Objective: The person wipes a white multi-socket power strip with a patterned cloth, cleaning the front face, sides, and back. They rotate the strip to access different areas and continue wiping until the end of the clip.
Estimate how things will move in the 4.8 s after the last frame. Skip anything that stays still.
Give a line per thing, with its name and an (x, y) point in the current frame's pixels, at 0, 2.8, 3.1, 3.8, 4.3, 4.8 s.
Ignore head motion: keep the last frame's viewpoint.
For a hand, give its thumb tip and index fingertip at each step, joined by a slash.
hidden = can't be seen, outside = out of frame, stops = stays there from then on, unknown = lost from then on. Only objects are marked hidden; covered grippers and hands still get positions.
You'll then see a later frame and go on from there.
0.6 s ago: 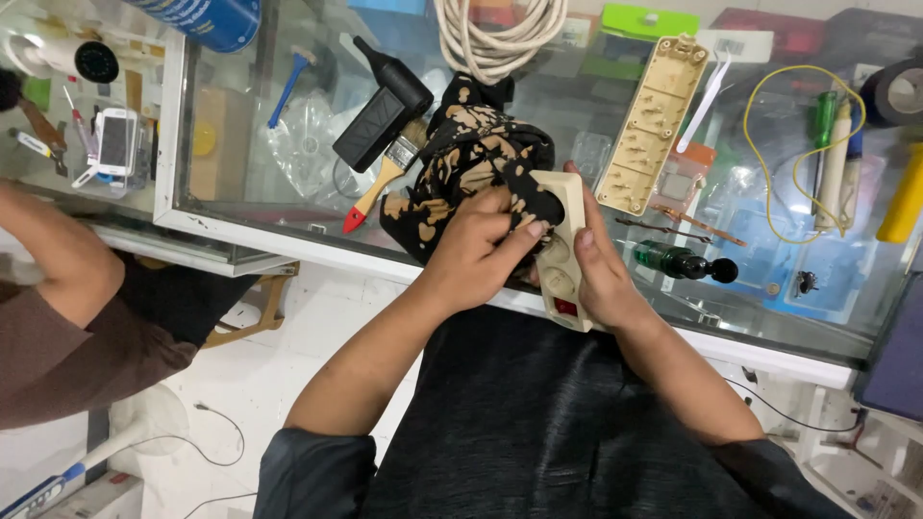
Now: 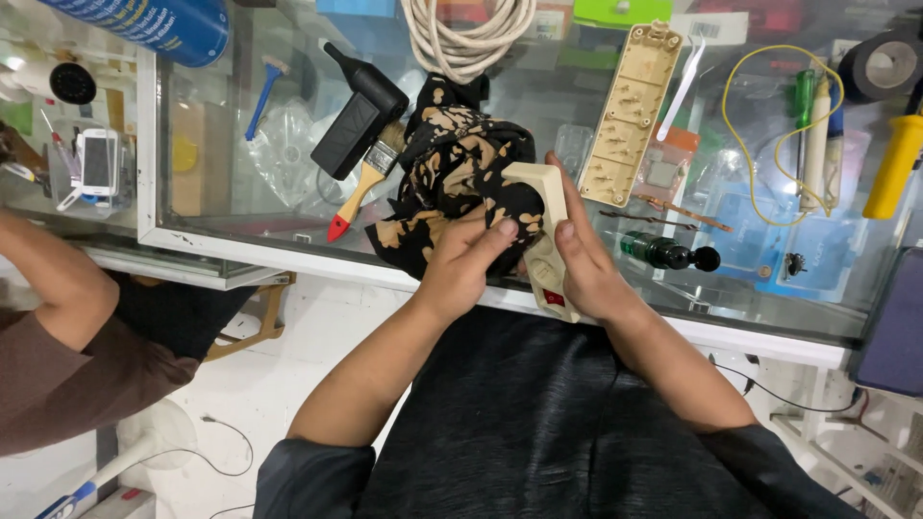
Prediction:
white three-socket power strip with red switch: (547, 245) (558, 246) (567, 217) (557, 229) (576, 225) (575, 220)
black and tan patterned cloth: (454, 176) (535, 164) (473, 160) (454, 171) (453, 178) (465, 175)
left hand: (518, 226)/(498, 273) (556, 240)/(547, 189) (505, 220)/(485, 200) (496, 225)/(503, 257) (521, 229)/(518, 261) (557, 246)/(527, 257)
right hand: (562, 220)/(543, 156) (579, 211)/(556, 146) (570, 223)/(561, 154) (594, 209)/(555, 175) (620, 190)/(539, 204) (621, 192)/(587, 148)

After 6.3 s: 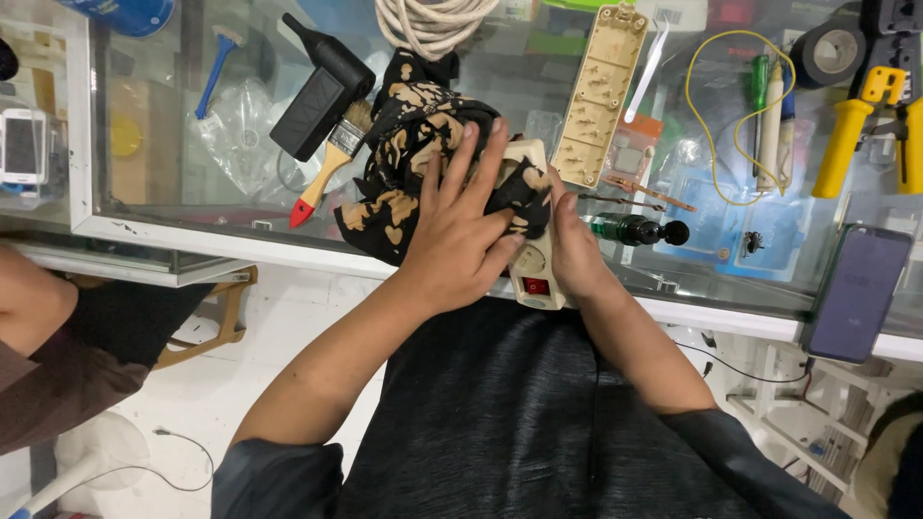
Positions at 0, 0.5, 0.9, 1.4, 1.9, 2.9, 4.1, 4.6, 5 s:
white three-socket power strip with red switch: (534, 234) (540, 220) (535, 210) (534, 221) (551, 204) (539, 207) (531, 217) stops
left hand: (526, 235)/(510, 240) (533, 239)/(508, 238) (534, 217)/(507, 204) (522, 228)/(487, 242) (429, 202)/(445, 238) (527, 230)/(483, 247) (539, 277)/(494, 267) (524, 262)/(501, 266) (519, 265)/(490, 263)
right hand: (577, 190)/(540, 154) (588, 173)/(535, 144) (578, 176)/(549, 145) (569, 186)/(534, 143) (611, 170)/(550, 138) (601, 180)/(559, 139) (573, 170)/(502, 162) (572, 181)/(542, 158) (576, 170)/(526, 153)

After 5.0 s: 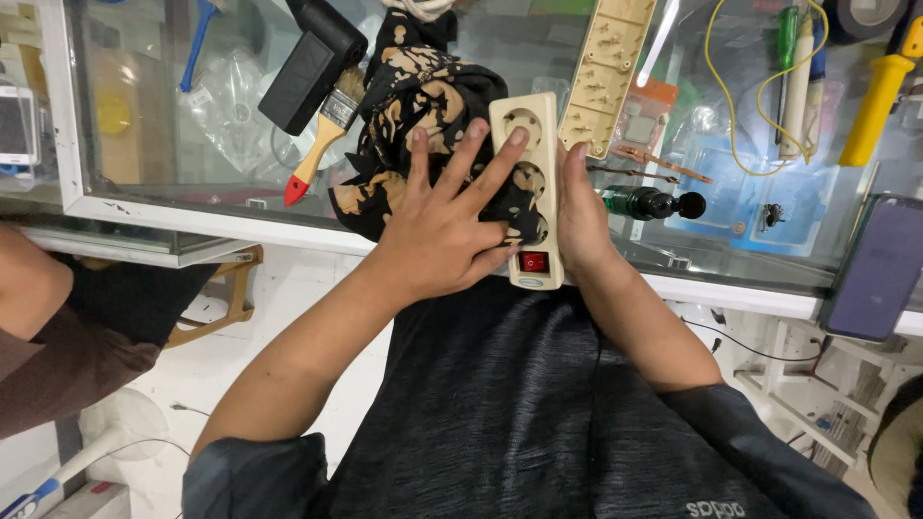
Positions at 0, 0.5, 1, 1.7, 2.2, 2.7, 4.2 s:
white three-socket power strip with red switch: (529, 190) (547, 182) (545, 180) (541, 186) (532, 188) (541, 181) (472, 195)
black and tan patterned cloth: (421, 133) (436, 134) (429, 142) (428, 130) (426, 135) (430, 123) (386, 68)
left hand: (524, 245)/(493, 243) (384, 195)/(412, 140) (515, 266)/(487, 272) (490, 211)/(489, 194) (384, 185)/(373, 190) (428, 199)/(429, 187) (433, 162)/(448, 158)
right hand: (585, 142)/(531, 124) (604, 136)/(510, 136) (605, 150)/(535, 129) (594, 146)/(515, 150) (582, 150)/(512, 136) (599, 137)/(511, 136) (509, 181)/(508, 121)

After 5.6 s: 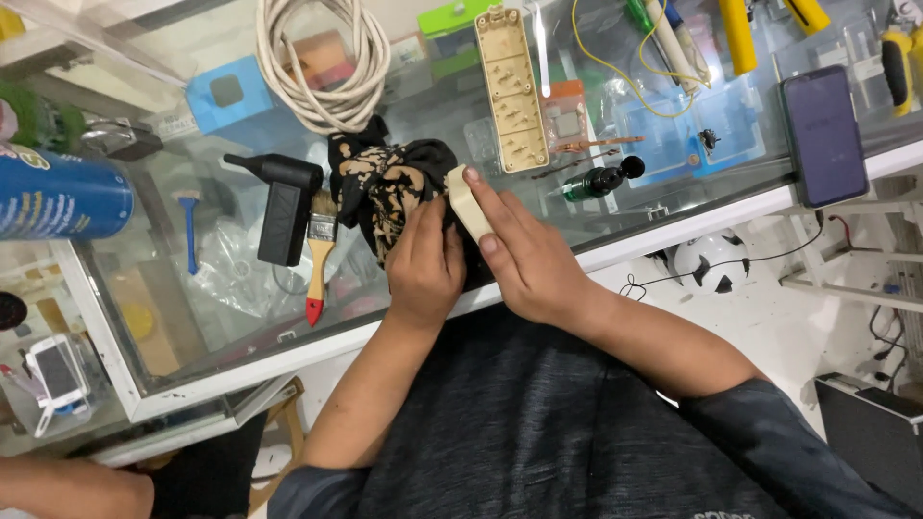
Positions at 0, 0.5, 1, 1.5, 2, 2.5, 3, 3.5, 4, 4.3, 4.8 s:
white three-socket power strip with red switch: (473, 211) (477, 231) (486, 218) (484, 209) (463, 217) (486, 214) (462, 212) (513, 215) (503, 202) stops
black and tan patterned cloth: (392, 187) (411, 209) (398, 195) (397, 186) (396, 187) (395, 189) (407, 197) (402, 193) stops
left hand: (449, 213)/(447, 189) (462, 234)/(476, 244) (463, 224)/(460, 240) (449, 208)/(453, 228) (427, 212)/(426, 204) (462, 224)/(442, 197) (443, 204)/(460, 219) (430, 214)/(446, 197) (448, 246)/(447, 222) (457, 221)/(481, 207) (478, 221)/(460, 177)
right hand: (490, 233)/(469, 168) (510, 251)/(466, 205) (507, 223)/(454, 173) (499, 219)/(453, 161) (489, 229)/(449, 181) (497, 213)/(451, 157) (495, 234)/(450, 191) (511, 159)/(456, 125) (513, 150)/(465, 109) (514, 159)/(481, 102) (523, 154)/(493, 99)

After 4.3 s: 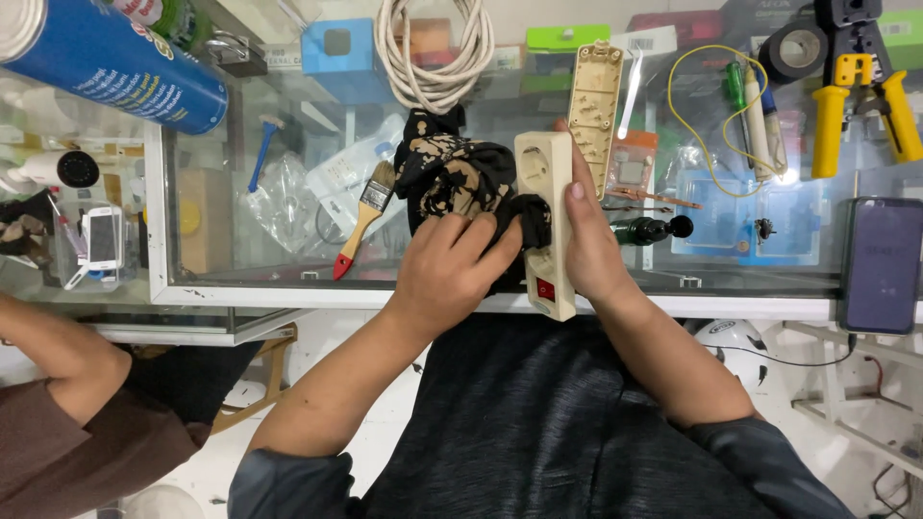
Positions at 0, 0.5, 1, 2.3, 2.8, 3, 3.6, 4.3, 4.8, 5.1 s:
white three-socket power strip with red switch: (549, 225) (550, 223) (541, 231) (543, 240) (522, 189) (550, 197) (550, 219) (550, 232) (556, 238) (548, 235)
black and tan patterned cloth: (456, 183) (457, 183) (455, 182) (454, 182) (455, 188) (469, 199) (461, 181) (447, 172) (447, 173) (434, 177)
left hand: (500, 225)/(526, 219) (518, 233)/(516, 188) (523, 220)/(531, 206) (526, 243)/(535, 237) (513, 197)/(526, 207) (484, 204)/(494, 210) (504, 221)/(495, 174) (554, 194)/(565, 169) (557, 197)/(563, 172) (544, 190)/(554, 170)
right hand: (571, 187)/(558, 128) (580, 186)/(569, 129) (572, 193)/(556, 134) (556, 196)/(518, 149) (542, 230)/(529, 169) (574, 222)/(556, 154) (583, 171)/(546, 135) (613, 176)/(541, 133) (616, 167)/(552, 137) (602, 171)/(547, 137)

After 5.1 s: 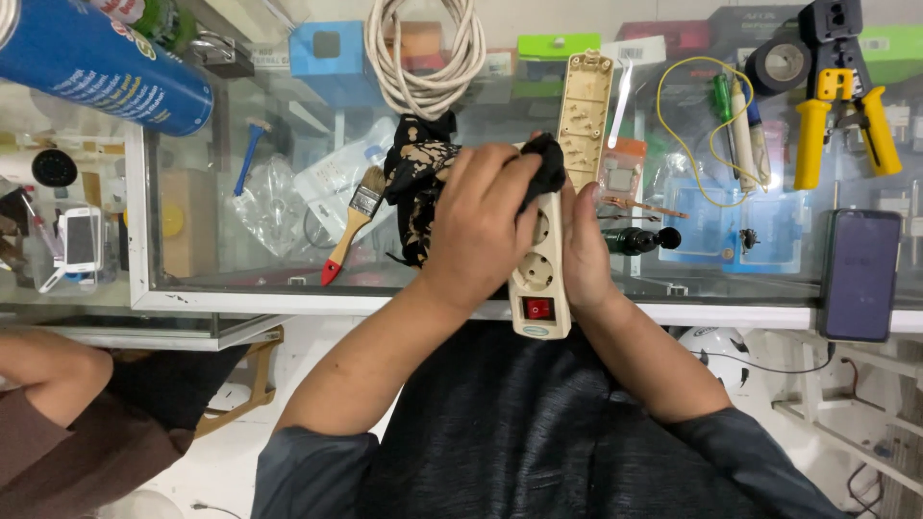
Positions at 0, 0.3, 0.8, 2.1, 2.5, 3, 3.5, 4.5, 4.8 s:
white three-socket power strip with red switch: (539, 242) (543, 251) (561, 245) (558, 214) (565, 207) (558, 209) (539, 227) (523, 197) (506, 226)
black and tan patterned cloth: (425, 182) (436, 182) (452, 177) (456, 191) (455, 191) (451, 189) (455, 184) (448, 187) (427, 186)
left hand: (536, 197)/(546, 178) (540, 219)/(557, 201) (460, 206)/(480, 166) (510, 260)/(527, 247) (530, 259)/(522, 246) (523, 251)/(536, 234) (522, 266)/(549, 261) (508, 253)/(509, 242) (513, 278)/(516, 271)
right hand: (594, 180)/(540, 143) (577, 192)/(532, 153) (622, 185)/(546, 156) (603, 174)/(588, 118) (598, 192)/(603, 132) (600, 206)/(605, 145) (577, 177)/(553, 141) (544, 227)/(543, 157) (528, 172)/(498, 130)

